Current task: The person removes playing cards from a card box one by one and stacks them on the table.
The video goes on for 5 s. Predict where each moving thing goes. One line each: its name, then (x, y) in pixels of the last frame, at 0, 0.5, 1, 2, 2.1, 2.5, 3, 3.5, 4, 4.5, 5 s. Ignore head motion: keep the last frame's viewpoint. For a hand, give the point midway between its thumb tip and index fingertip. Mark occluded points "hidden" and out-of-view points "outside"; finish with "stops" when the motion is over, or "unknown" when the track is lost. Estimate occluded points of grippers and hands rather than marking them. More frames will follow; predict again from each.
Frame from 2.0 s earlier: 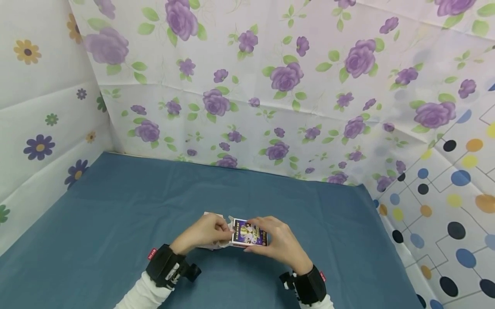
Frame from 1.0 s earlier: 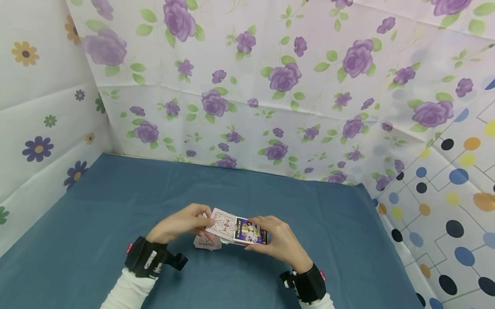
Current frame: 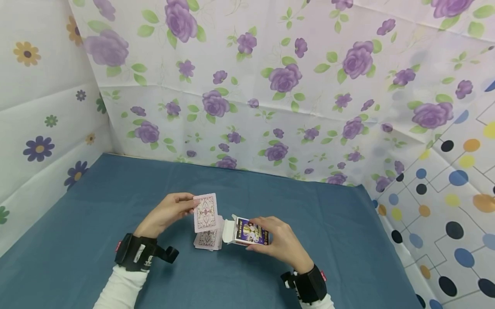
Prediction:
red-backed playing card: (205, 213) (202, 223) (202, 224) (202, 227) (202, 230) (204, 233) (206, 235) (205, 236) (205, 238) stops
left hand: (198, 202) (197, 207) (198, 209) (198, 213) (199, 214) (201, 217) (201, 217) (229, 229) (229, 236) (225, 229) (217, 216)

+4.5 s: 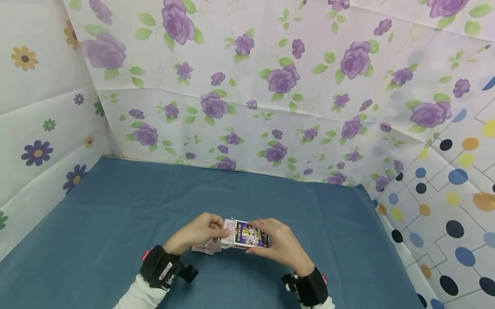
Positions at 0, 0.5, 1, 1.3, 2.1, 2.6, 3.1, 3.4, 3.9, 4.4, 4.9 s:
red-backed playing card: (229, 232) (229, 222) (215, 224) (202, 235) (203, 242) (203, 242) (203, 242) (203, 242) (203, 242) (203, 242) hidden
red-backed playing card: hidden hidden hidden hidden hidden hidden (230, 232) (227, 229) (226, 219) (210, 223) (204, 236)
left hand: (224, 231) (217, 218) (207, 206) (202, 215) (225, 223) (231, 234) (227, 235) (221, 227) (214, 214) (207, 207) (200, 223)

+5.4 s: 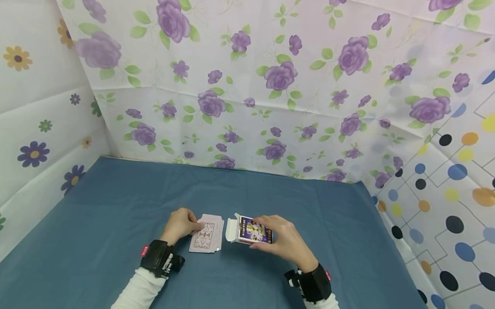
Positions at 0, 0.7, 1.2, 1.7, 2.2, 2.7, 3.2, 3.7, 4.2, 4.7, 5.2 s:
purple playing card box: (255, 230) (255, 231) (257, 229) (257, 228) (256, 229) (256, 227) (260, 223) (264, 226) (264, 228) (261, 226) (259, 226)
red-backed playing card: hidden hidden hidden hidden hidden hidden (232, 216) (208, 225) (210, 229) hidden hidden
left hand: (198, 224) (198, 225) (201, 223) (206, 232) (231, 221) (233, 232) (220, 215) (203, 209) (203, 211) (238, 220) (237, 232)

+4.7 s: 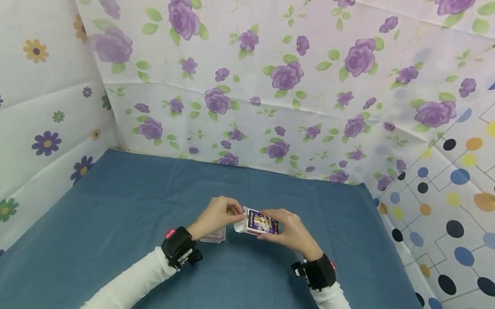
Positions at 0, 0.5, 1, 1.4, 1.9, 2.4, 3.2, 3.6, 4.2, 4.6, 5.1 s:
red-backed playing card: hidden hidden (242, 217) (238, 215) (215, 214) (212, 223) (210, 212) (210, 212) (210, 212) (210, 212) hidden
red-backed playing card: hidden hidden hidden hidden hidden hidden hidden (244, 223) (243, 220) (239, 217) (218, 218)
left hand: (240, 216) (239, 227) (238, 225) (227, 217) (209, 200) (207, 209) (239, 228) (239, 228) (238, 221) (230, 216) (211, 204)

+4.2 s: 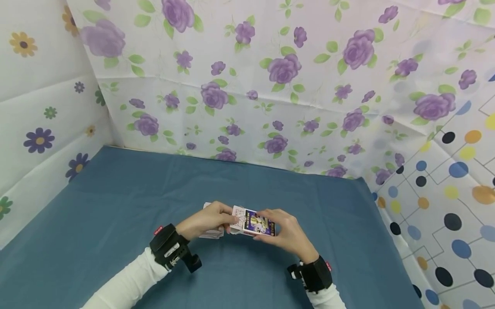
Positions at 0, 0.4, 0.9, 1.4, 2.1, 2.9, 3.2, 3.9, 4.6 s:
red-backed playing card: (238, 218) (235, 215) (214, 215) (210, 218) (210, 221) (210, 221) (210, 221) (210, 221) hidden
red-backed playing card: hidden hidden hidden hidden hidden hidden (239, 223) (221, 210) (208, 216)
left hand: (236, 218) (228, 212) (209, 201) (205, 204) (225, 207) (236, 227) (234, 222) (210, 203) (204, 206)

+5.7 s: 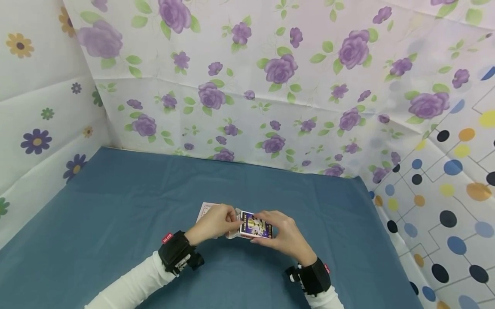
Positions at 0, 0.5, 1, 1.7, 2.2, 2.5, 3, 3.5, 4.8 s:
red-backed playing card: hidden (237, 219) (231, 219) (219, 207) (206, 214) (208, 216) (208, 218) (212, 219) (208, 232)
left hand: (236, 224) (234, 226) (230, 215) (206, 206) (199, 199) (203, 201) (203, 205) (204, 207) (234, 225)

